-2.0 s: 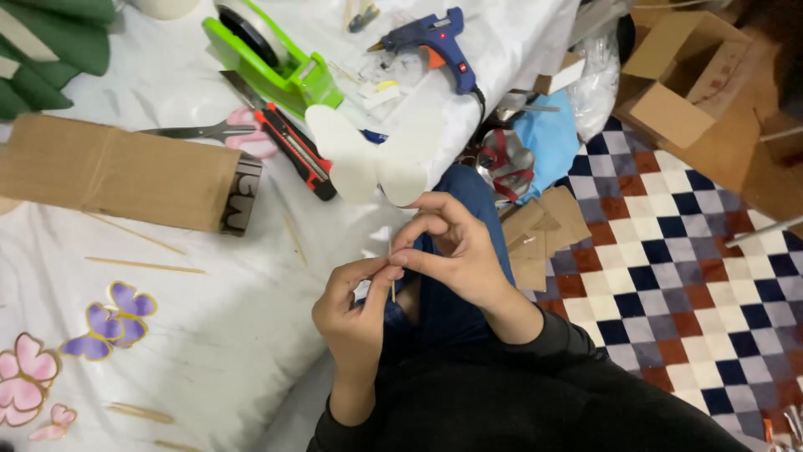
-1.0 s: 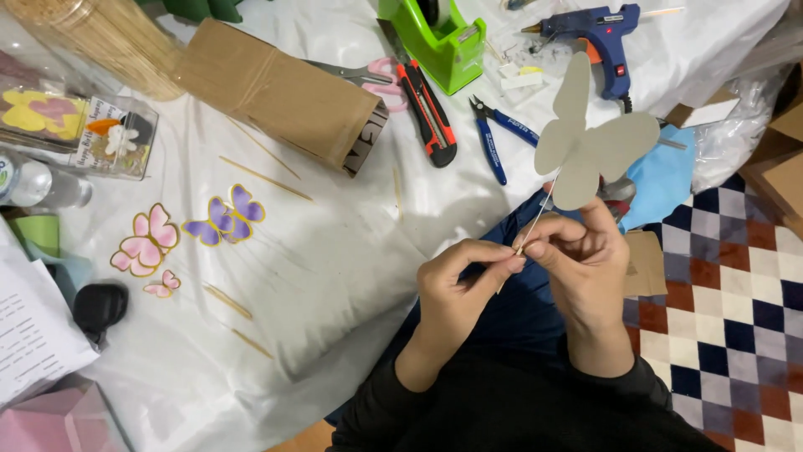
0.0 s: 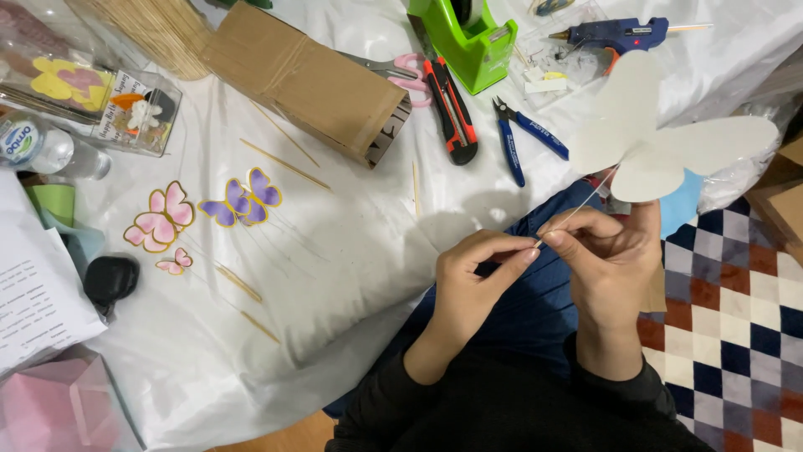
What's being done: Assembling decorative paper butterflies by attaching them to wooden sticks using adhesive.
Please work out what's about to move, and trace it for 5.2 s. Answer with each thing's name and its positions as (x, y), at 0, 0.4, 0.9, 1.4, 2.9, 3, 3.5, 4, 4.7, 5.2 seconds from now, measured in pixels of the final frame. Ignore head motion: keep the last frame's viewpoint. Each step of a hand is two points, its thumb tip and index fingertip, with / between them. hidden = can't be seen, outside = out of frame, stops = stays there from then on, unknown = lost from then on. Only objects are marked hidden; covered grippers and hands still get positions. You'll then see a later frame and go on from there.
large purple paper butterfly on a stick: (650, 136) (637, 119) (656, 132) (651, 133) (565, 97) (568, 99) (607, 114) (622, 135) (602, 119) (625, 152)
left hand: (535, 253)/(536, 244) (530, 253)/(533, 248) (529, 255)/(532, 248) (527, 257)/(530, 247) (488, 247)/(489, 239) (490, 249)/(492, 240) (495, 250)/(493, 240) (484, 242)/(493, 246) (486, 254)/(489, 250) (494, 277)/(488, 277)
right hand: (549, 233)/(626, 164) (555, 233)/(621, 176) (554, 232)/(608, 187) (556, 231)/(628, 172) (521, 244)/(524, 238) (517, 243)/(522, 240) (501, 239)/(509, 236) (501, 233)/(497, 223) (525, 269)/(515, 200) (510, 285)/(496, 263)

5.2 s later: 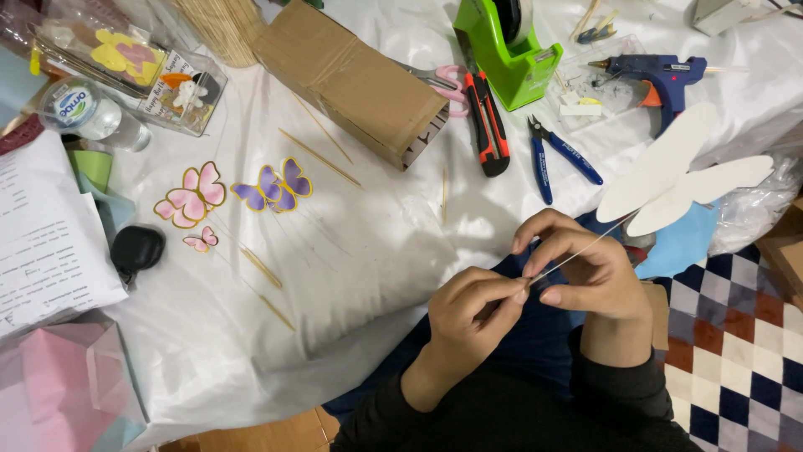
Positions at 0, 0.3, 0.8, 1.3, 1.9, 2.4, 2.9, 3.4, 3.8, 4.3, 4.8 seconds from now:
large purple paper butterfly on a stick: (671, 178) (656, 168) (665, 175) (648, 159) (662, 190) (634, 181) (626, 177) (622, 176) (637, 131) (663, 158) (651, 148)
left hand: (525, 287)/(521, 285) (520, 285)/(517, 283) (520, 285)/(522, 285) (515, 283)/(522, 278) (500, 269)/(510, 268) (495, 255)/(505, 258) (491, 246)/(503, 252) (498, 247)/(510, 265) (516, 254)/(519, 251) (512, 261)/(519, 267) (513, 263)/(527, 270)
right hand: (541, 296)/(528, 274) (540, 281)/(528, 269) (535, 272)/(531, 266) (523, 275)/(528, 264) (511, 270)/(516, 259) (510, 258)/(516, 249) (505, 246)/(515, 238) (510, 250)/(517, 245) (526, 235)/(534, 237) (532, 246)/(539, 245) (532, 251)/(538, 251)

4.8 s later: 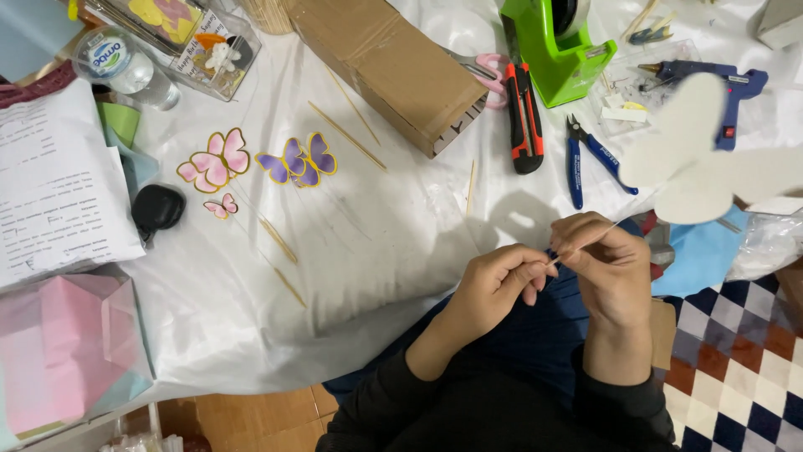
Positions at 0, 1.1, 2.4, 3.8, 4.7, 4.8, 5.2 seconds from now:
large purple paper butterfly on a stick: (705, 156) hidden (673, 114) (520, 171) (456, 148) (461, 149) (285, 133)
left hand: (539, 261)/(553, 270) (534, 267)/(553, 266) (527, 264)/(534, 260) (520, 264)/(517, 249) (452, 241)/(452, 241) (439, 241)/(444, 244) (329, 243)/(307, 213)
right hand: (557, 251)/(565, 252) (570, 242)/(574, 245) (544, 248)/(553, 247) (504, 278)/(498, 279) (447, 270)/(447, 280) (439, 272)/(437, 281) (355, 251)/(364, 257)

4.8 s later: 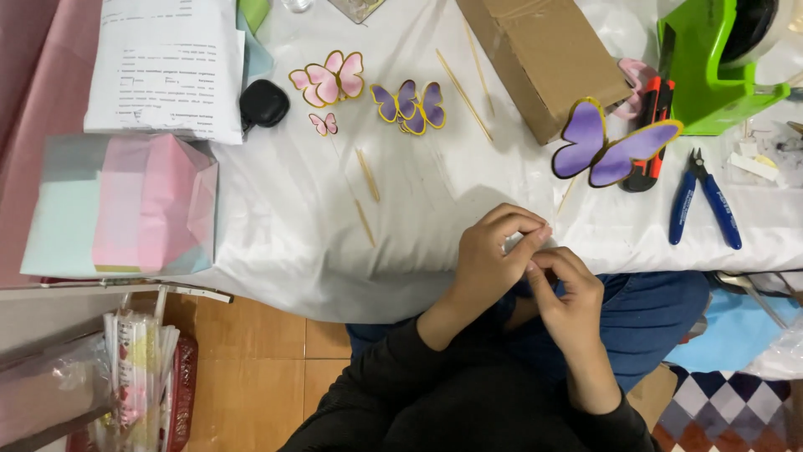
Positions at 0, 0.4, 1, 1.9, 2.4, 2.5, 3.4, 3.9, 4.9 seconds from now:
large purple paper butterfly on a stick: (607, 146) (428, 73) (353, 64) (349, 60) (349, 60) (349, 60) (369, 52) stops
medium purple paper butterfly: (420, 102) (420, 102) (420, 102) (453, 115) (474, 106) (474, 106) (474, 106) (472, 117) (502, 110)
left hand: (545, 229)/(548, 233) (442, 194)/(424, 159) (368, 181)/(354, 145) (338, 164)/(333, 151) (362, 174)/(350, 147) (380, 182)/(370, 156) (346, 162)/(332, 146) (335, 163)/(332, 155) (341, 169)/(336, 161)
right hand: (526, 259)/(522, 267) (452, 211)/(456, 221) (372, 165)/(387, 175) (495, 166)/(497, 174) (512, 167)/(520, 163) (461, 183)/(468, 172) (388, 160)/(410, 165) (488, 193)/(501, 193) (546, 178)/(550, 189)

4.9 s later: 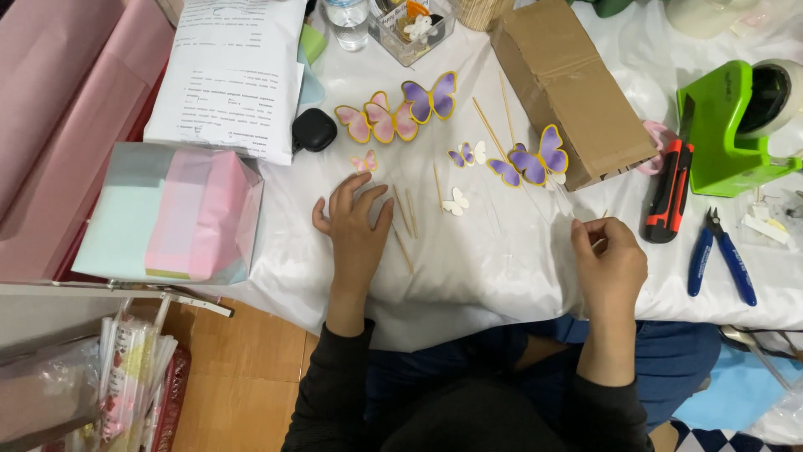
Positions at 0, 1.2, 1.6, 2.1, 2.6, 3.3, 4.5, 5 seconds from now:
medium purple paper butterfly: (540, 158) (530, 171) (530, 171) (530, 171) (530, 171) (530, 171) (530, 171) (521, 172)
left hand: (389, 200)/(385, 192) (359, 204)/(368, 176) (350, 207)/(363, 184) (355, 204)/(368, 188) stops
right hand: (581, 225)/(584, 236) (452, 246)/(440, 213) (389, 269)/(395, 219) (418, 259)/(428, 207) (479, 265)/(487, 224) (481, 237)/(497, 196) (529, 238)/(541, 219) (549, 223)/(560, 229)

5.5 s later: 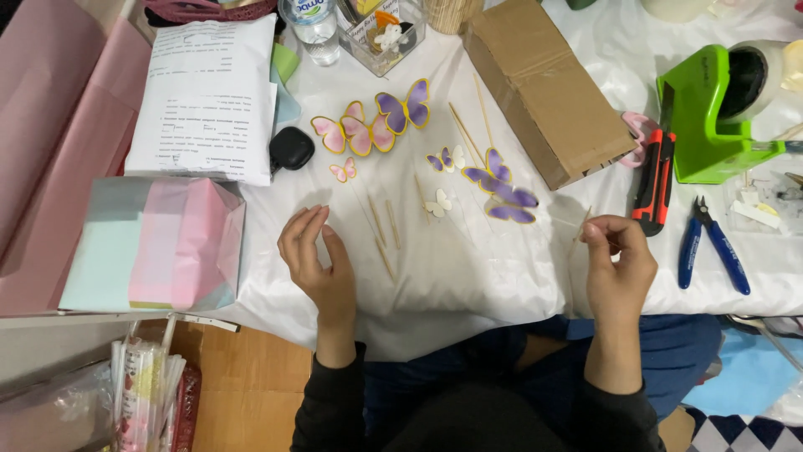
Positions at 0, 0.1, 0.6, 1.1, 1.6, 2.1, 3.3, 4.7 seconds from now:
medium purple paper butterfly: (511, 202) (518, 216) (514, 265) (589, 319) (628, 327) (653, 327) (598, 273) (615, 290)
red and black utility knife: (655, 176) (655, 176) (655, 176) (655, 176) (655, 176) (655, 176) (655, 176) (697, 373)
left hand: (323, 228)/(325, 209) (354, 240)/(354, 225) (467, 252)/(507, 233) (558, 293)/(559, 310) (651, 363)/(648, 295) (644, 351)/(636, 321) (595, 291)/(598, 269) (619, 311)/(625, 282)
right hand: (588, 223)/(591, 227) (605, 240)/(609, 246) (596, 305)/(596, 303) (713, 407)/(665, 377) (647, 354)/(656, 348) (676, 351)/(682, 351) (654, 277)/(668, 278) (783, 356)/(662, 337)

